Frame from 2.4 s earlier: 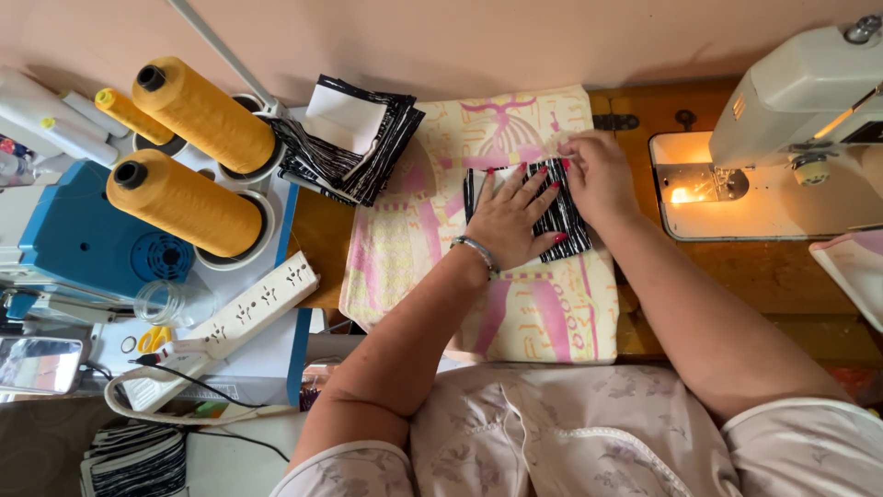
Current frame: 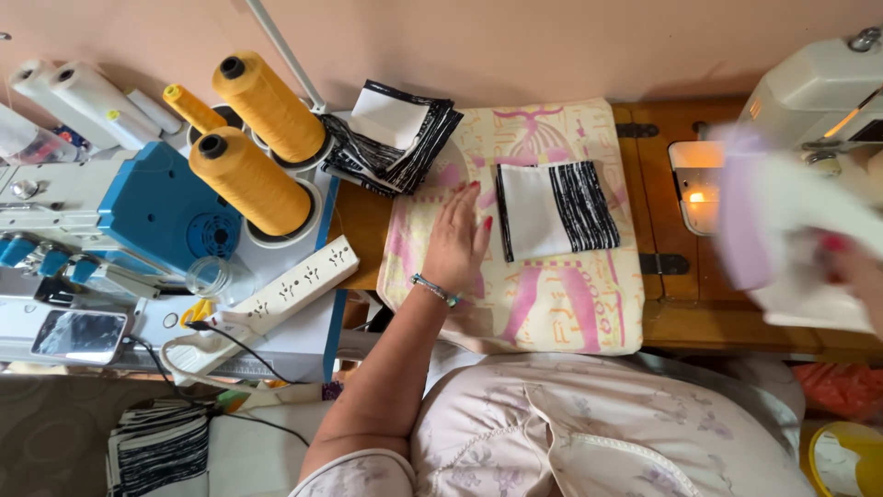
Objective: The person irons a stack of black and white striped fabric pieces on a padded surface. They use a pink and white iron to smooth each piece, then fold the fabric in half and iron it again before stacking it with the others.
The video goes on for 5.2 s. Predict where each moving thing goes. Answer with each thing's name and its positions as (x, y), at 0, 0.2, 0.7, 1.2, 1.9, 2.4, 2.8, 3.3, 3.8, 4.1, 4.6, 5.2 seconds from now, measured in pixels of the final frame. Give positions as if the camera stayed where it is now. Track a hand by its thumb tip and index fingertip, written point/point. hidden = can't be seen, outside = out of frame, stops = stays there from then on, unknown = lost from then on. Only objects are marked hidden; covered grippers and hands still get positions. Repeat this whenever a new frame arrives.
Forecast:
pink and white iron: hidden (605, 232) (543, 202) (539, 241) (545, 184) (566, 165) (577, 199) (540, 203) (553, 170) (569, 224) (534, 211) (549, 171)
left hand: (489, 223)/(479, 190) (460, 218)/(456, 184) (452, 218)/(452, 189) (441, 212)/(445, 187) (492, 235)/(497, 220) (512, 259)/(515, 246) (507, 252)/(508, 247) (474, 224)/(463, 216) (442, 217)/(446, 202) (439, 213)/(443, 199) (439, 206)/(439, 196) (464, 221)/(467, 213)

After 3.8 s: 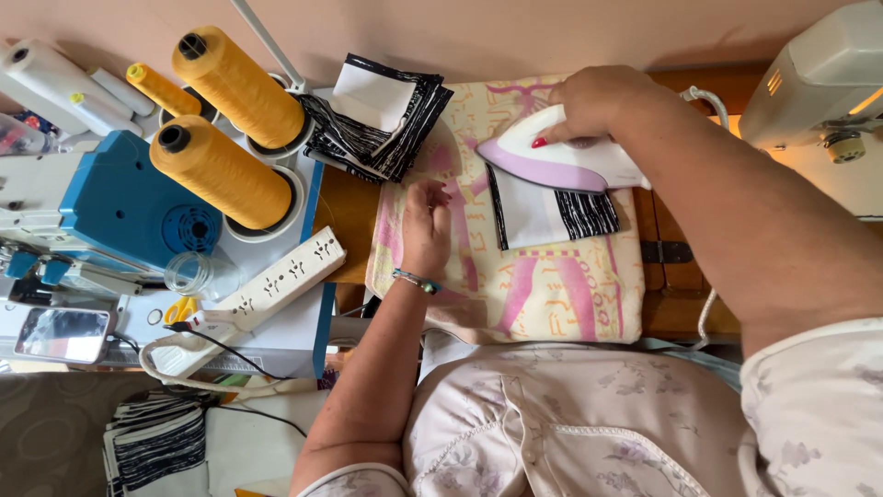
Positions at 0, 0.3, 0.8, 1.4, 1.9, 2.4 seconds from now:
pink and white iron: (557, 153) (574, 213) (537, 200) (552, 154) (562, 31) (548, 51)
left hand: (438, 207)/(442, 191) (434, 203)/(438, 188) (434, 196)/(434, 185) (461, 212)/(465, 203) (466, 219)/(470, 204) (470, 224)/(476, 208)
right hand: (538, 143)/(552, 109) (561, 210)/(570, 185) (520, 189)/(547, 162) (529, 142)/(560, 112) (583, 47)/(613, 39) (566, 71)/(582, 54)

